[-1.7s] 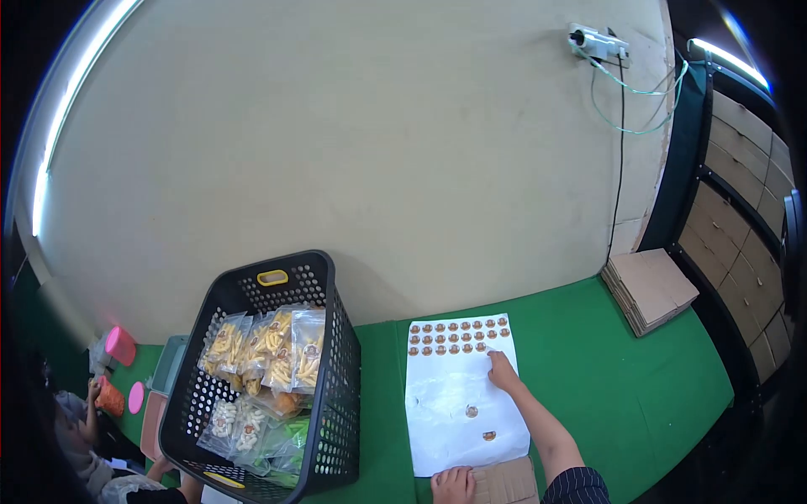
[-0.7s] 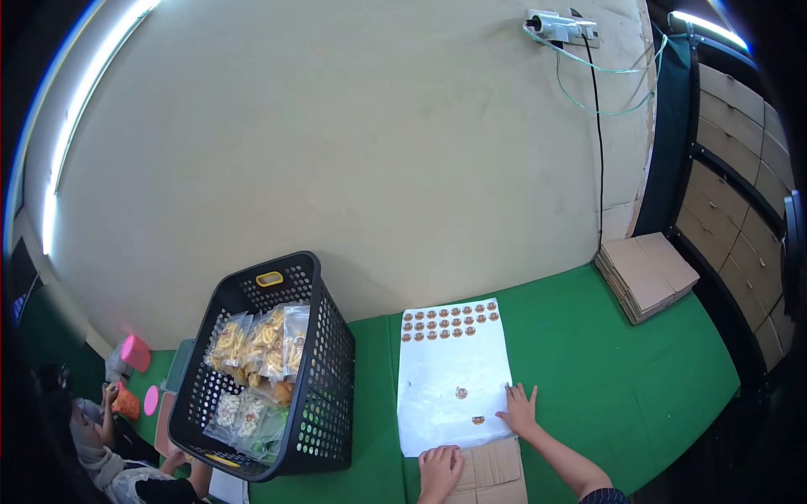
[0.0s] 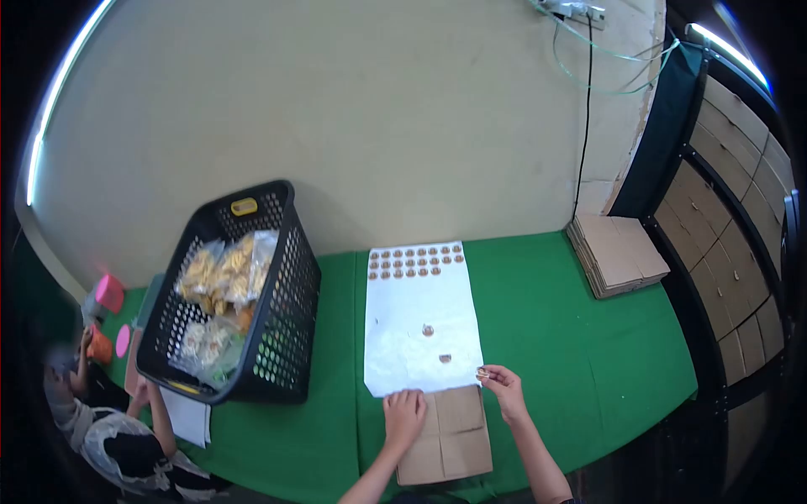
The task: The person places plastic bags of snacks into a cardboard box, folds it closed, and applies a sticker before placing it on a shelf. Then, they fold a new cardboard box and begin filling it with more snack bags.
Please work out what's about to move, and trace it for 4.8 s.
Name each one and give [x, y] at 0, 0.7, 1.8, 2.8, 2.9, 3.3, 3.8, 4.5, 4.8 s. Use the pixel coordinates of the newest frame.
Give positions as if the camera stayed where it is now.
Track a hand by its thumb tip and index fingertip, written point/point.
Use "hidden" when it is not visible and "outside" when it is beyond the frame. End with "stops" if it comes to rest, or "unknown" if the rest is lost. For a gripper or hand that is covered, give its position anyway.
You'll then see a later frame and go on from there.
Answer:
round logo sticker: [482, 374] [444, 432] [437, 436] stops
left hand: [422, 398]/[420, 395] [447, 447]/[422, 416] [434, 438]/[426, 421] [438, 444]/[432, 437] [436, 443]/[432, 437] [434, 438]/[430, 432] [439, 442]/[432, 432] [435, 441]/[430, 433] [434, 439]/[424, 427]
right hand: [484, 379]/[485, 368] [449, 427]/[450, 423] [439, 428]/[447, 416] [446, 432]/[447, 422] [445, 431]/[446, 423] [443, 432]/[443, 430] [442, 438]/[442, 432] [447, 437]/[446, 428] [448, 434]/[450, 418]

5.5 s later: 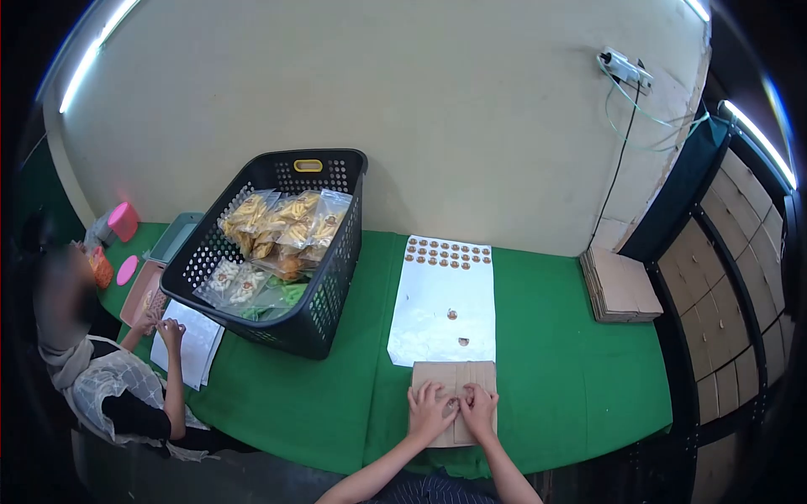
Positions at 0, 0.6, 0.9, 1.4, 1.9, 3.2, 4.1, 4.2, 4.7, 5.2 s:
round logo sticker: [455, 402] [455, 399] [446, 413] [446, 443] outside hidden hidden hidden hidden hidden
closed cardboard box: [454, 403] [452, 399] [445, 413] [451, 437] outside hidden hidden hidden hidden hidden
left hand: [455, 408]/[451, 398] [451, 404]/[449, 388] [428, 409]/[410, 374] [416, 419]/[422, 424] outside unknown
right hand: [461, 398]/[466, 389] [477, 386]/[493, 380] [475, 410]/[493, 412] [488, 448]/[480, 446] outside unknown

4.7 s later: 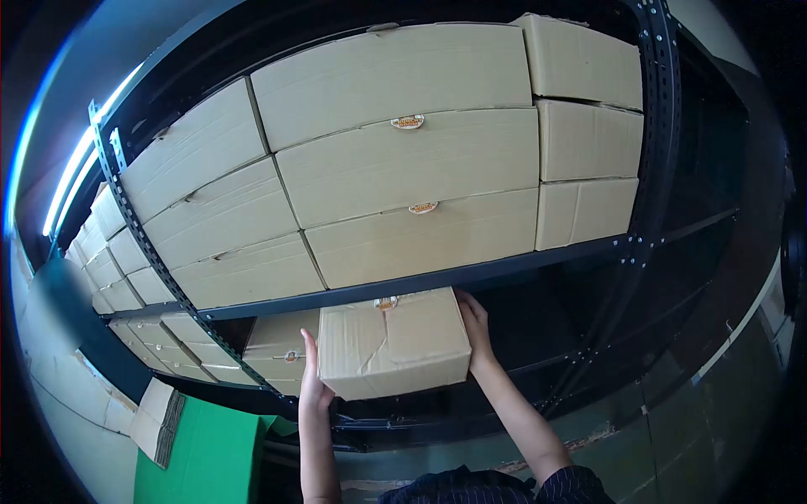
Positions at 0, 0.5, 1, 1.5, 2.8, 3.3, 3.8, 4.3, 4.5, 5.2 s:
closed cardboard box: [393, 340] [395, 328] [403, 315] [406, 318] [403, 316] [403, 316] hidden hidden hidden hidden
left hand: [304, 333]/[341, 326] [326, 310]/[345, 304] [343, 281]/[361, 280] [345, 287]/[366, 288] [263, 412]/[292, 397] outside unknown
right hand: [457, 299]/[449, 293] [451, 274]/[449, 269] [452, 243]/[440, 245] [459, 262]/[442, 267] [474, 365]/[471, 356] [266, 439]/[261, 433] [191, 492]/[191, 493] [148, 466]/[151, 469] [143, 457]/[148, 460] [157, 447]/[158, 447]

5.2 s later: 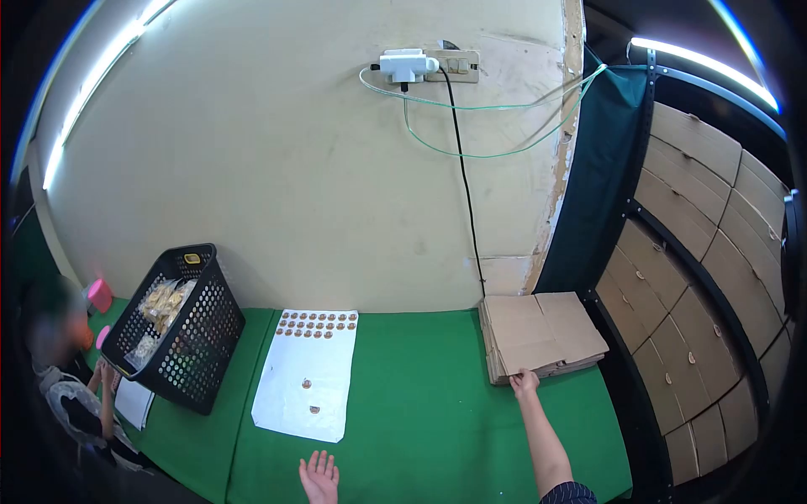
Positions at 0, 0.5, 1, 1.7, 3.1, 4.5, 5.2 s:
foldable empty cardboard box: [543, 330] [518, 351] [360, 426] [280, 441] [262, 435] [258, 434] [246, 428]
left hand: [299, 460]/[316, 452] [257, 458]/[275, 453] [240, 452]/[253, 451] [267, 477]/[272, 456] [223, 441]/[232, 435] [208, 426]/[214, 416] [195, 423]/[199, 414]
right hand: [521, 368]/[522, 370] [530, 381]/[532, 373] [379, 465]/[376, 444] [278, 496]/[286, 481] [287, 476]/[290, 464] [279, 463]/[287, 454] [318, 478]/[348, 464]

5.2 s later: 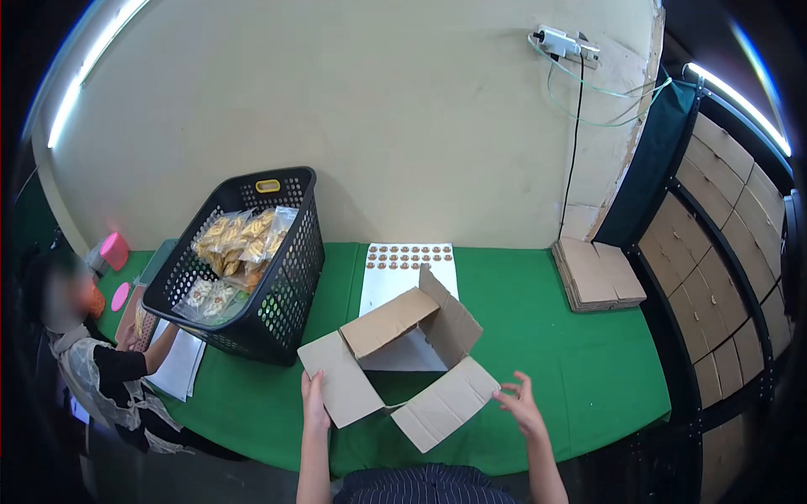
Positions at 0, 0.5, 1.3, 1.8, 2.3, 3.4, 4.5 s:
foldable empty cardboard box: [401, 362] [400, 363] [431, 370] [435, 387] [438, 386] [452, 356] [449, 356]
left hand: [321, 372]/[319, 362] [329, 384]/[320, 372] [347, 376]/[343, 360] [352, 383]/[341, 366] [367, 386]/[352, 360] [400, 414]/[392, 387] [395, 386]/[395, 362]
right hand: [497, 393]/[514, 374] [480, 360]/[484, 337] [513, 376]/[510, 387] [552, 381]/[565, 369] [453, 403]/[450, 378] [465, 300]/[461, 290] [439, 399]/[449, 375]

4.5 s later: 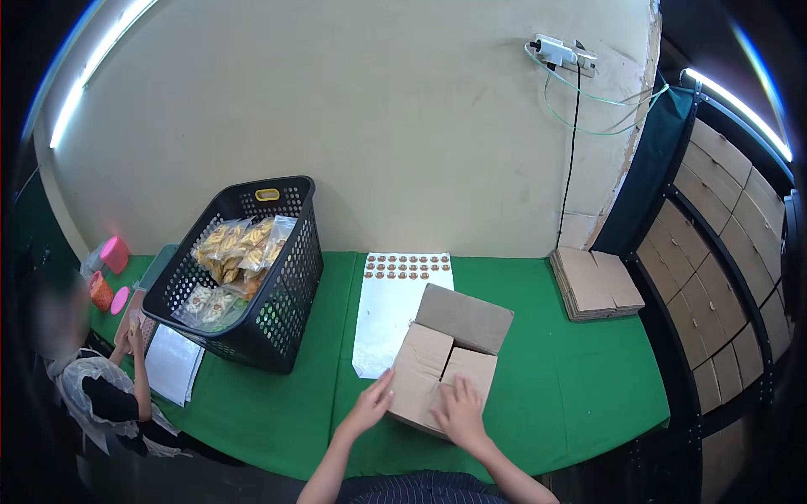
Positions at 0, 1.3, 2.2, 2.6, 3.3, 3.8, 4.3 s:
foldable empty cardboard box: [445, 365] [415, 388] [417, 402] [418, 402] [411, 396] [415, 400] [442, 348]
left hand: [392, 394]/[391, 371] [422, 380]/[418, 344] [424, 372]/[423, 362] [430, 390]/[428, 372] [375, 404]/[363, 391] [371, 400]/[364, 389] [372, 376]/[380, 366]
right hand: [435, 408]/[445, 385] [478, 368]/[483, 346] [451, 399]/[437, 372] [423, 414]/[422, 392] [440, 402]/[453, 393] [456, 393]/[449, 389] [508, 360]/[489, 358]

